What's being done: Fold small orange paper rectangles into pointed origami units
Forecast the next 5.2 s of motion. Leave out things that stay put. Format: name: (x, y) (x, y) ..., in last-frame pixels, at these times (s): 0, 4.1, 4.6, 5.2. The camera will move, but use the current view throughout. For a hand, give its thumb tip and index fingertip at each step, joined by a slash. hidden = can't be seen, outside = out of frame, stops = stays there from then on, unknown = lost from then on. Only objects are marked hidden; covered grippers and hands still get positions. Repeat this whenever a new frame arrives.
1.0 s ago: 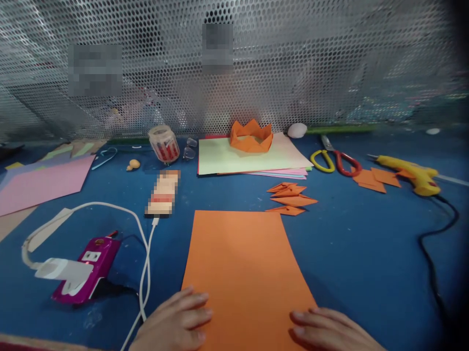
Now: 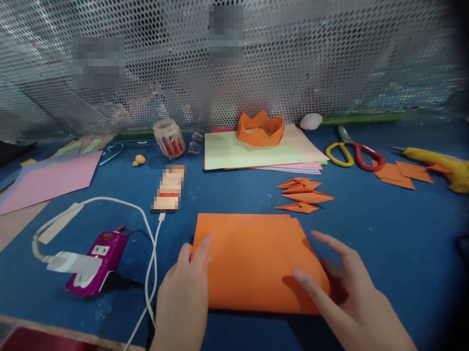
left hand: (193, 257)/(203, 235) (244, 284)/(227, 236) (254, 297)/(235, 241) (226, 268)/(235, 237)

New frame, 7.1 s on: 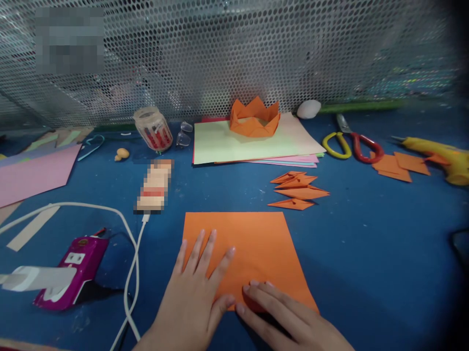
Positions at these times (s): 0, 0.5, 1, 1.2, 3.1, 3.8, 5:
orange paper sheet: (242, 259) (243, 259) (242, 260) (241, 259) (238, 259) (246, 242) (334, 221)
left hand: (226, 283)/(234, 246) (209, 292)/(225, 293) (205, 324)/(220, 317) (201, 323)/(222, 318) (154, 306)/(168, 324) (248, 273)/(246, 287) (259, 222)/(236, 178)
right hand: (251, 322)/(233, 298) (257, 331)/(230, 309) (235, 328)/(226, 308) (236, 327)/(232, 310) (323, 314)/(295, 300) (283, 266)/(280, 284) (352, 181)/(322, 195)

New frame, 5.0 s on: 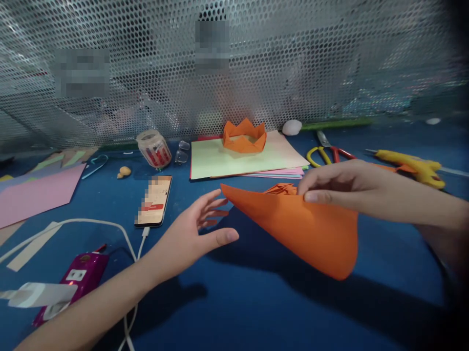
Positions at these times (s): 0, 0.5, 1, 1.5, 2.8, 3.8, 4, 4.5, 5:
orange paper sheet: (304, 226) (293, 286) (278, 291) (241, 282) (235, 275) (238, 279) (246, 279) (252, 263) (256, 262)
left hand: (245, 229)/(227, 193) (269, 254)/(224, 247) (249, 226)/(233, 208) (228, 236)/(232, 219) (229, 240)/(230, 224) (225, 253)/(235, 233) (225, 257)/(236, 236) (231, 248)/(235, 227) (237, 265)/(242, 239)
right hand: (305, 194)/(299, 205) (268, 219)/(238, 223) (251, 241)/(253, 249) (261, 204)/(264, 210) (264, 221)/(266, 217) (276, 222)/(284, 229) (285, 223)/(278, 206) (288, 229)/(282, 228) (294, 248)/(286, 241)

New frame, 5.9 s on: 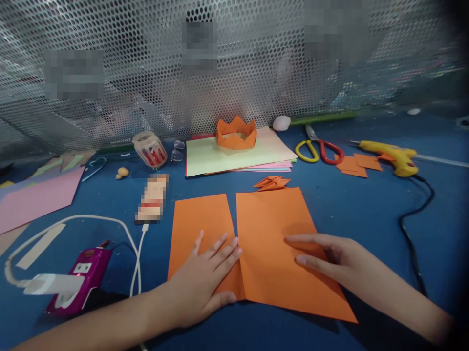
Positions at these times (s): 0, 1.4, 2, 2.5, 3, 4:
orange paper sheet: (277, 249) hidden hidden (332, 231) (334, 233) (261, 243)
orange paper half sheet: (203, 239) (199, 217) (201, 146) (209, 150) (209, 153) (210, 159)
left hand: (241, 300)/(244, 253) (213, 239)/(213, 221) (228, 161)/(222, 150) (232, 169)/(228, 158) unknown

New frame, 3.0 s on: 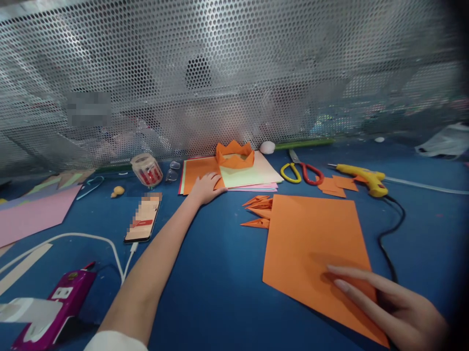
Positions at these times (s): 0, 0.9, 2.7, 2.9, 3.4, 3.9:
orange paper sheet: (319, 253) (246, 263) (238, 260) (238, 256) stops
right hand: (333, 285)/(324, 276) (261, 229)/(254, 202) unknown

